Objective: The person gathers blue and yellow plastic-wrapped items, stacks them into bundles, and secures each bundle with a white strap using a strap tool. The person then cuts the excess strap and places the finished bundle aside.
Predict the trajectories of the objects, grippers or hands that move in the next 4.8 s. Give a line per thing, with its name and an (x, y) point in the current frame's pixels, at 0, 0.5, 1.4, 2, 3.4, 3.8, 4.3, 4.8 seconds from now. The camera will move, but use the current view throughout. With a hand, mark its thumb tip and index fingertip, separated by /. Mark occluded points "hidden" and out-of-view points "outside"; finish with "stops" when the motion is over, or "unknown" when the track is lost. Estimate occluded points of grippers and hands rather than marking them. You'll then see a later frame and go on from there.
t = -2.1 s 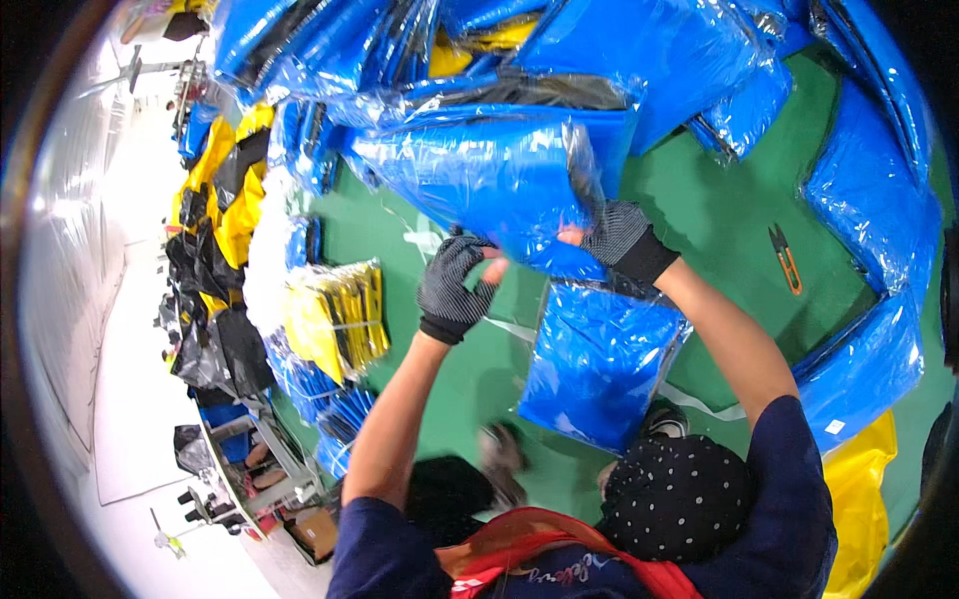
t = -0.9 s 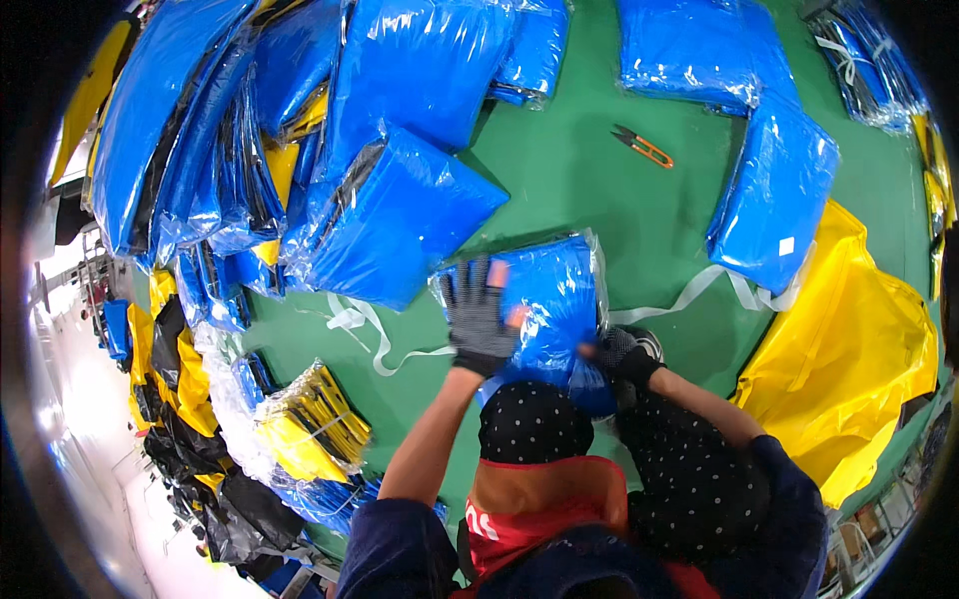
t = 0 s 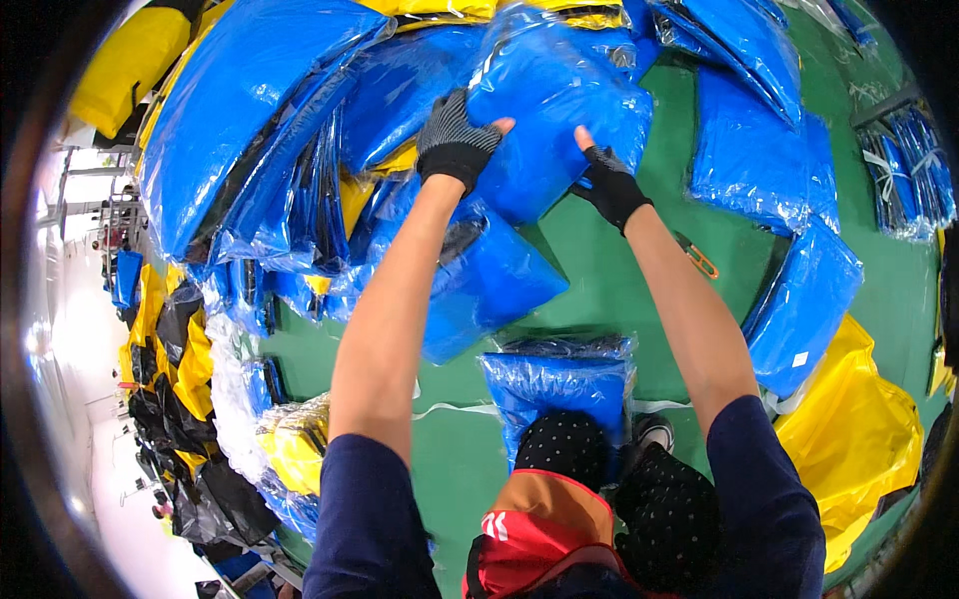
stack of blue wrapped packages: (557, 386) (557, 386) (557, 386) (557, 386) (565, 373) (583, 368) (635, 372) (635, 372)
blue wrapped package: (539, 120) (479, 289) (439, 317) (571, 218) (574, 367) (589, 362) (612, 382) (612, 382)
blue wrapped package: (482, 282) (451, 284) (412, 286) hidden hidden hidden hidden hidden
blue wrapped package: (805, 307) (805, 307) (805, 307) (805, 307) (805, 307) (805, 307) (811, 319) (847, 372)
blue wrapped package: (749, 150) (749, 150) (749, 150) (749, 150) (749, 150) (749, 150) (749, 150) (742, 171)
left hand: (514, 124)/(457, 89) (379, 268)/(403, 261) (497, 332)/(514, 306) (539, 254)/(569, 246) (609, 365)/(597, 328) (604, 356)/(591, 328) (662, 248)/(645, 235) (709, 203)/(690, 187)
right hand: (588, 133)/(580, 140) (623, 313)/(588, 312) (445, 298)/(437, 256) (597, 204)/(609, 141) (595, 389)/(635, 349) (596, 381)/(636, 343) (836, 328)/(835, 340) (868, 438)/(859, 427)

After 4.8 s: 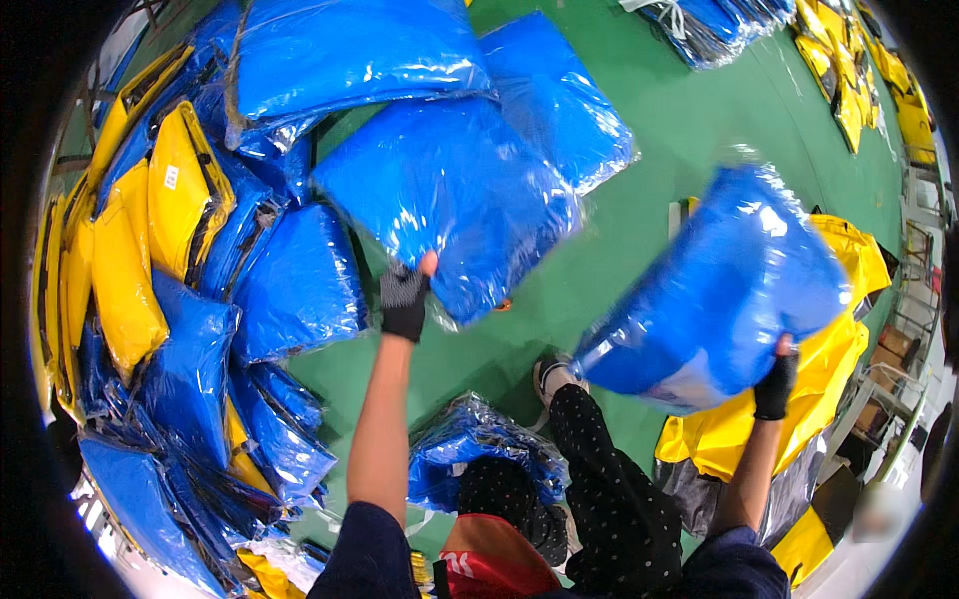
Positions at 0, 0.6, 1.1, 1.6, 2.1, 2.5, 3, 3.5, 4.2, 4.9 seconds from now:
stack of blue wrapped packages: (482, 446) (482, 446) (482, 446) (482, 446) (452, 471) (470, 471) stops
blue wrapped package: (719, 292) (466, 309) (398, 428) (482, 511) (464, 497) (476, 485) (476, 485) hidden hidden hidden
blue wrapped package: (447, 202) (394, 274) (433, 408) (465, 490) hidden hidden hidden hidden hidden hidden
blue wrapped package: (557, 97) (557, 97) (557, 97) (557, 97) (557, 97) (557, 97) (524, 136) (478, 267) (409, 374) (491, 546)
blue wrapped package: (357, 52) (357, 52) (357, 52) (357, 52) (357, 52) (357, 52) (341, 74) (408, 335) (446, 441) (478, 512)
left hand: (441, 260)/(420, 246) (424, 341)/(427, 321) (376, 490)/(384, 479) (483, 542)/(483, 543) (413, 522)/(409, 507) (405, 450)/(381, 431) (282, 120)/(297, 114) (373, 266)/(385, 255) (343, 396)/(338, 367) (502, 577)/(498, 565)
right hand: (787, 337)/(773, 318) (499, 244)/(518, 223) (495, 422)/(476, 363) (512, 509)/(497, 477) (516, 497)/(484, 460) (557, 204)/(596, 171) (597, 179)/(594, 174) (623, 303)/(622, 283) (521, 286)/(503, 273) (543, 532)/(544, 508)

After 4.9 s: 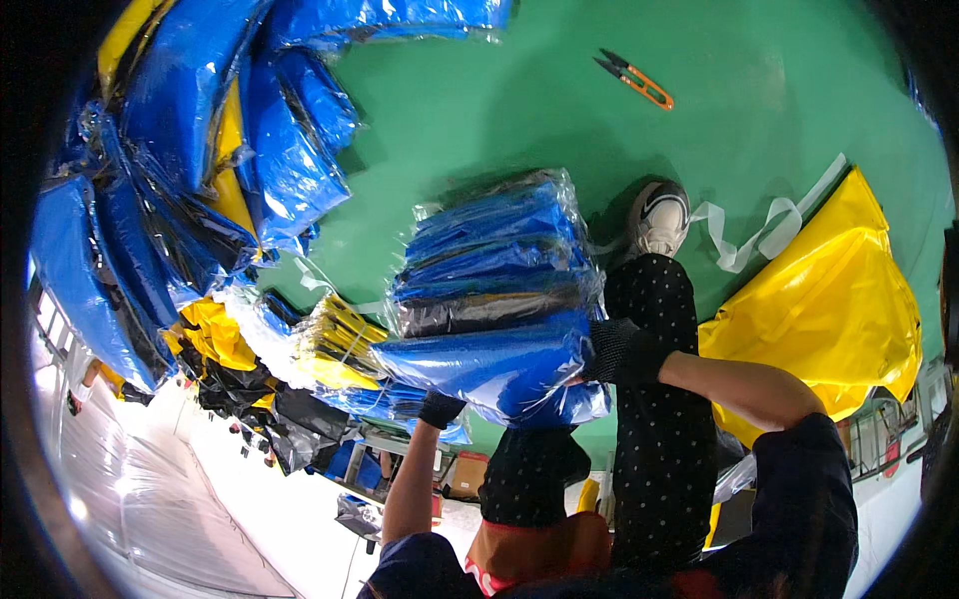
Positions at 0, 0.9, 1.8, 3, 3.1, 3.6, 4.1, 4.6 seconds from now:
blue wrapped package: (494, 367) (483, 277) (481, 290) hidden hidden hidden hidden hidden
blue wrapped package: (390, 18) (390, 18) outside (729, 85) (703, 75) (745, 83) (452, 353) (501, 297)
blue wrapped package: (183, 82) (183, 82) (219, 55) (437, 91) stops
left hand: (470, 400)/(469, 383) (498, 244)/(483, 219) (211, 117)/(230, 84) (644, 48)/(640, 16) (624, 71)/(633, 34) outside/(685, 1) (343, 386)/(365, 360) (470, 336)/(448, 323)
right hand: (571, 379)/(576, 349) (532, 250)/(531, 218) (693, 48)/(691, 38) (778, 203)/(793, 159) (774, 196)/(780, 159) (846, 102)/(807, 81) (580, 464)/(603, 316) (549, 346)/(580, 274)

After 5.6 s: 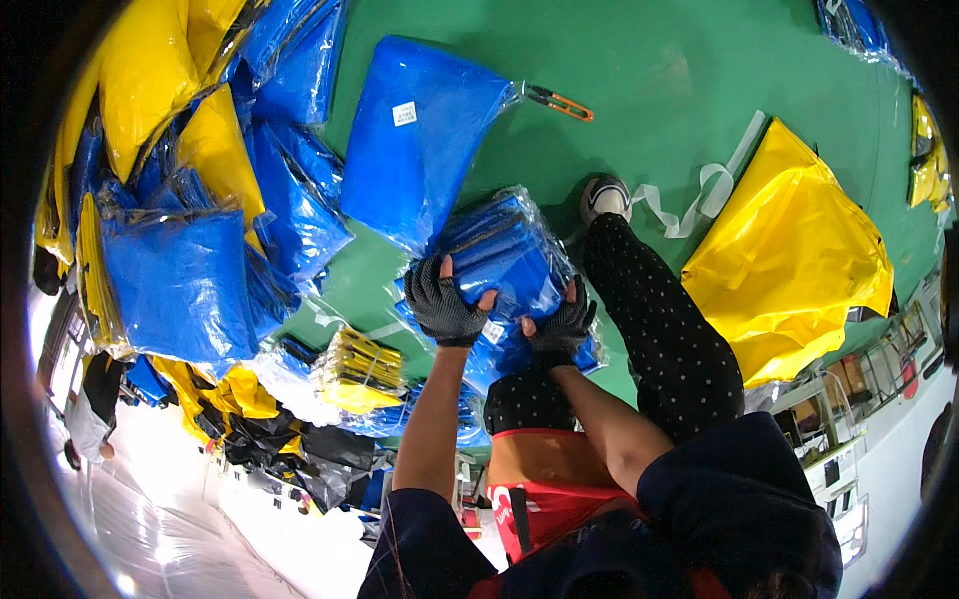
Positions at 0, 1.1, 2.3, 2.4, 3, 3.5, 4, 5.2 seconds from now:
stack of blue wrapped packages: (498, 285) (494, 267) (465, 335) stops
white strap: (694, 210) (694, 210) (416, 305) (400, 342) (403, 320) (447, 291) (495, 374) (503, 291)
blue wrapped package: (502, 299) (501, 276) (479, 315) stops
left hand: (499, 286)/(449, 254) (498, 275)/(456, 246) (406, 305)/(418, 304) (410, 286)/(424, 286) (410, 295)/(406, 294) (411, 297)/(418, 292) (472, 489)/(465, 462) (502, 383)/(510, 380)
right hand: (522, 315)/(579, 277) (524, 284)/(569, 248) (645, 353)/(632, 338) (484, 408)/(486, 395) (578, 389)/(557, 382) (793, 312)/(785, 280) (426, 426)/(431, 409) (403, 229)/(429, 239)

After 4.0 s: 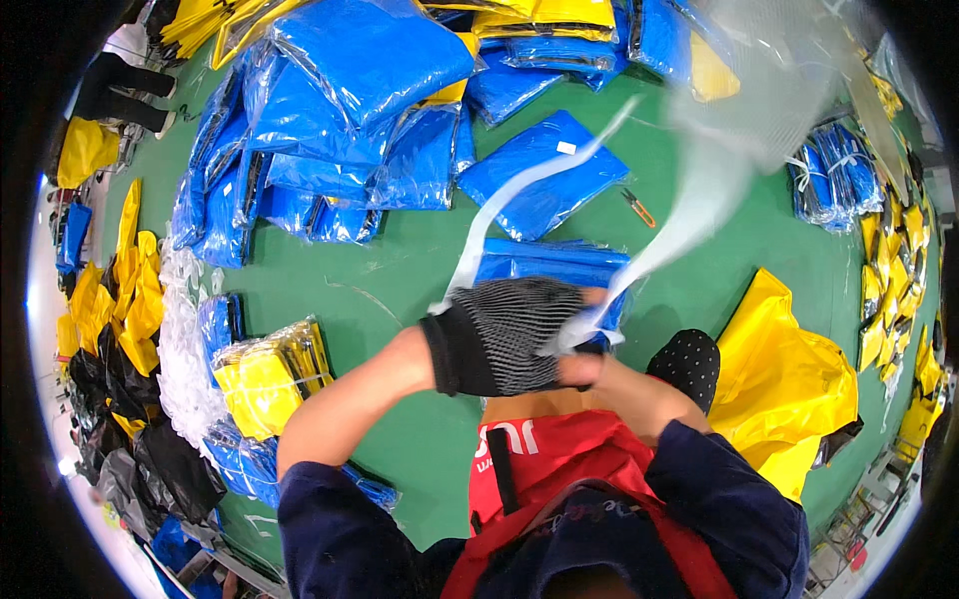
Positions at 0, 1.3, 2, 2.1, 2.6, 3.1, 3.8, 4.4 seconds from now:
stack of blue wrapped packages: (551, 285) (551, 285) (546, 317) (547, 314) (544, 309) (480, 343) (532, 345) (532, 345)
white strap: (577, 326) (535, 333) (560, 346) (558, 343) (553, 332) (474, 372) (546, 354) (525, 337)
left hand: (596, 360)/(597, 312) (501, 433)/(505, 440) (564, 422)/(559, 418) (566, 427)/(561, 423) (558, 417)/(553, 413) (464, 447)/(449, 440) (530, 470)/(531, 472) (481, 459)/(496, 458)
right hand: (482, 335)/(478, 342) (546, 187)/(557, 208) (522, 234)/(538, 231) (525, 236)/(541, 232) (526, 224)/(535, 219) (526, 226)/(530, 217) (612, 282)/(608, 275) (571, 254)/(582, 263)

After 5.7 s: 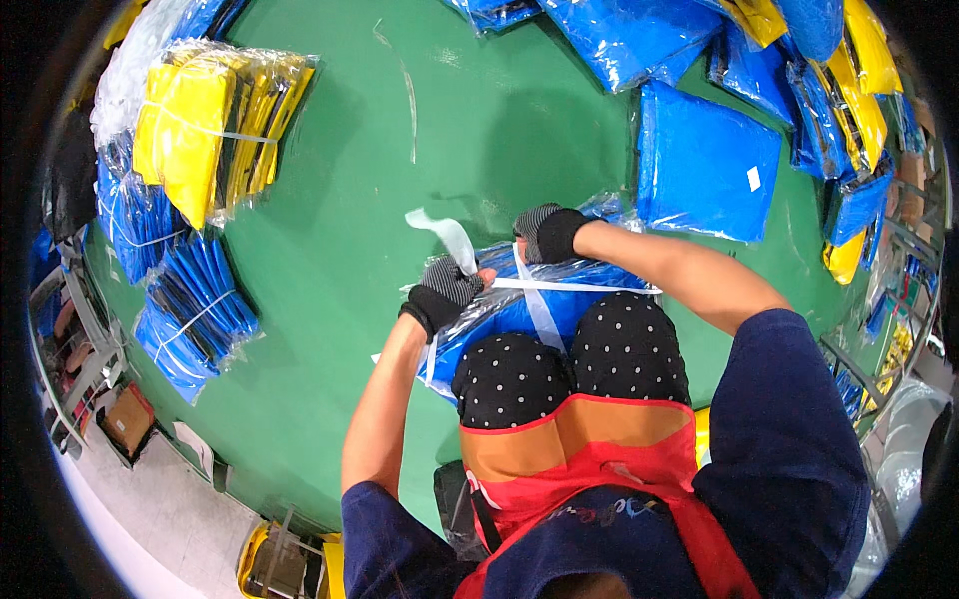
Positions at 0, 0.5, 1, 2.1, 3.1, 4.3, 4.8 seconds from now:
stack of blue wrapped packages: (536, 299) (536, 299) (536, 299) (544, 296) (528, 279) stops
white strap: (529, 285) (525, 279) (524, 273) (562, 331) (412, 363) (405, 378) (407, 391)
left hand: (493, 271)/(475, 282) (510, 259)/(498, 256) (446, 266)/(435, 265) (471, 352)/(439, 339) (444, 368)/(434, 356) (444, 362)/(447, 346) (392, 410)/(408, 391)
right hand: (526, 255)/(534, 246) (514, 262)/(539, 251) (522, 246)/(532, 243) (551, 393)/(575, 356) (404, 432)/(446, 415) (393, 409)/(415, 370) (419, 387)/(433, 380)

